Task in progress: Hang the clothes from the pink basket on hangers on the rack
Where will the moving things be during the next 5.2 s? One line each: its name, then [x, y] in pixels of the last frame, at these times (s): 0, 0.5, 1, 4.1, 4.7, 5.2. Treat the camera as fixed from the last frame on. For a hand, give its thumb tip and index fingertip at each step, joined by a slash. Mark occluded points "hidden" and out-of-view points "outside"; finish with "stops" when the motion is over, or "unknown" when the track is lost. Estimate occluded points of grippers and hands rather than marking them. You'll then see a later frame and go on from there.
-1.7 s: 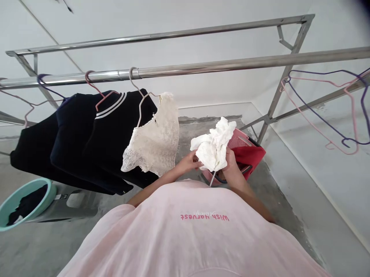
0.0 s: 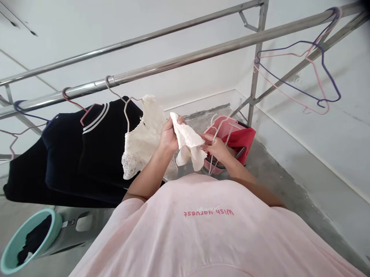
plain white underwear: [188, 144] [210, 137] [211, 137] [215, 148] [219, 148] [220, 146]
light grey wire hanger: [220, 138] [238, 132] [254, 124] [251, 114] [277, 131] [289, 130]
left hand: [170, 110]/[176, 123] [191, 145]/[189, 137] [179, 133]/[179, 138] unknown
right hand: [201, 147]/[197, 139] [231, 107]/[238, 115] [252, 96]/[249, 113] [225, 121]/[227, 117] [235, 117]/[238, 110] [241, 116]/[246, 108]

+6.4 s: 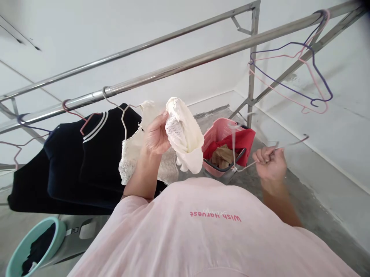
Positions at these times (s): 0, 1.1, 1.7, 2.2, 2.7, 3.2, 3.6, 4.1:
plain white underwear: [185, 135] [192, 143] [187, 147] [196, 153] [201, 155] [205, 147] [207, 148] [207, 153]
light grey wire hanger: [254, 154] [197, 130] [195, 158] [201, 145] [201, 144] [215, 128] [222, 135] [215, 144]
left hand: [166, 109]/[171, 110] [174, 120]/[177, 121] [167, 123]/[168, 125] [168, 130]/[168, 129] [174, 131]/[173, 129] [176, 130]/[169, 126] [170, 126]/[171, 131] [161, 121]/[164, 123]
right hand: [280, 146]/[268, 157] [233, 138]/[231, 149] [208, 159]/[204, 161] [214, 148]/[211, 151] [207, 151]/[210, 155] [216, 130]/[216, 136] [217, 137]/[218, 143] [215, 146]/[218, 152]

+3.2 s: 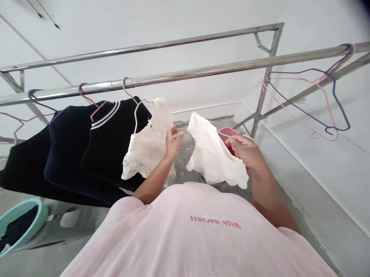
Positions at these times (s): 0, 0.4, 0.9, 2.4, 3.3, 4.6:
plain white underwear: [213, 154] [214, 156] [212, 160] [226, 147] [233, 153] [244, 162]
light grey wire hanger: [227, 138] [232, 146] [223, 153] [263, 131] [257, 134] [276, 154]
left hand: [185, 132]/[178, 127] [179, 127]/[179, 132] [170, 121]/[172, 123] [194, 139]/[193, 143] [223, 163]/[217, 153] [189, 130]/[190, 131]
right hand: [228, 140]/[226, 146] [227, 146]/[226, 152] [224, 155]/[225, 161] [286, 113]/[272, 132] [277, 113]/[269, 127] [313, 125]/[279, 148]

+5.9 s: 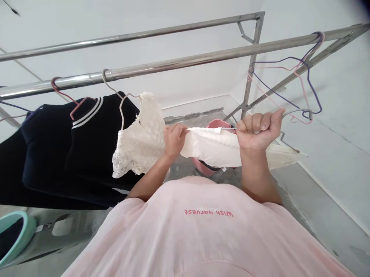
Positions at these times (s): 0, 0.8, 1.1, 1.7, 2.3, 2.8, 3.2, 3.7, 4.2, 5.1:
plain white underwear: [227, 148] [230, 144] [224, 139] [173, 129] [181, 143] [196, 137] [193, 143] [207, 141] [205, 146] [208, 137]
light grey wire hanger: [254, 135] [261, 120] [246, 106] [169, 66] [180, 99] [189, 98] [196, 110] [209, 114] [202, 120] [212, 110]
left hand: [185, 126]/[185, 130] [190, 132]/[192, 134] [184, 131]/[189, 120] [127, 129]/[128, 132] [140, 138]/[136, 148] [154, 143]/[147, 153] [163, 147]/[153, 155] [212, 150]/[205, 153] [180, 115]/[174, 119] [178, 101]/[173, 106]
right hand: [294, 102]/[262, 131] [296, 82]/[269, 115] [255, 63]/[242, 92] [233, 98]/[230, 95] [235, 95]/[232, 103] [285, 76]/[271, 90] [243, 92]/[244, 97] [199, 109]/[201, 105] [205, 118]/[205, 124] [208, 104]/[211, 112]

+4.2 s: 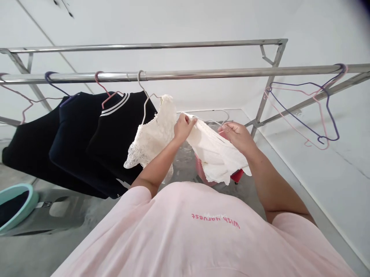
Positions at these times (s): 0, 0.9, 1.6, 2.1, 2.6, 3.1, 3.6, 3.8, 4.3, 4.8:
plain white underwear: [215, 152] [221, 145] [219, 143] [206, 152] [218, 148] [223, 149] [214, 142] [211, 143] [225, 142] [220, 143]
light grey wire hanger: [217, 127] [228, 119] [228, 119] [227, 137] [239, 123] [250, 120] [261, 122] [255, 124] [257, 116] [250, 113]
left hand: [194, 119]/[188, 122] [197, 107]/[191, 110] [192, 113]/[192, 118] [168, 107]/[175, 112] [202, 140]/[200, 145] [200, 144]/[198, 152] [194, 133]/[184, 142] [191, 129]/[182, 135] [204, 138]/[201, 136] [202, 149]/[195, 153]
right hand: [220, 125]/[218, 132] [226, 114]/[227, 121] [233, 115]/[232, 122] [231, 140]/[232, 149] [242, 102]/[239, 114] [260, 96]/[252, 114] [273, 95]/[266, 115] [270, 100]/[261, 118] [269, 94]/[254, 107] [259, 86]/[257, 100]

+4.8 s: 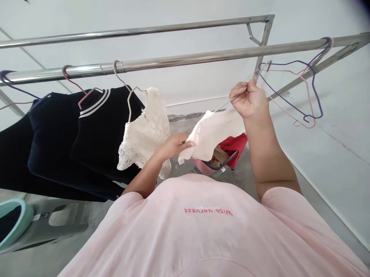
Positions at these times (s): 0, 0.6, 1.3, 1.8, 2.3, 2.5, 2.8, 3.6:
plain white underwear: [213, 133] [211, 138] [172, 144] [165, 148] [166, 130] [167, 124] [167, 124] [170, 132]
light grey wire hanger: [240, 99] [220, 101] [161, 104] [160, 104] [162, 99] stops
left hand: [195, 140]/[189, 146] [193, 139]/[195, 144] [164, 144]/[169, 152] [157, 141]/[163, 143] [156, 148]/[161, 148] [164, 162]/[167, 166] [175, 167]/[175, 170] [158, 123]/[161, 115]
right hand: [247, 68]/[247, 83] [216, 71]/[204, 88] [146, 66]/[147, 84] [152, 70]/[151, 83] [189, 105]/[185, 110] [202, 148]/[200, 149] [216, 163]/[213, 167] [170, 129]/[167, 128]

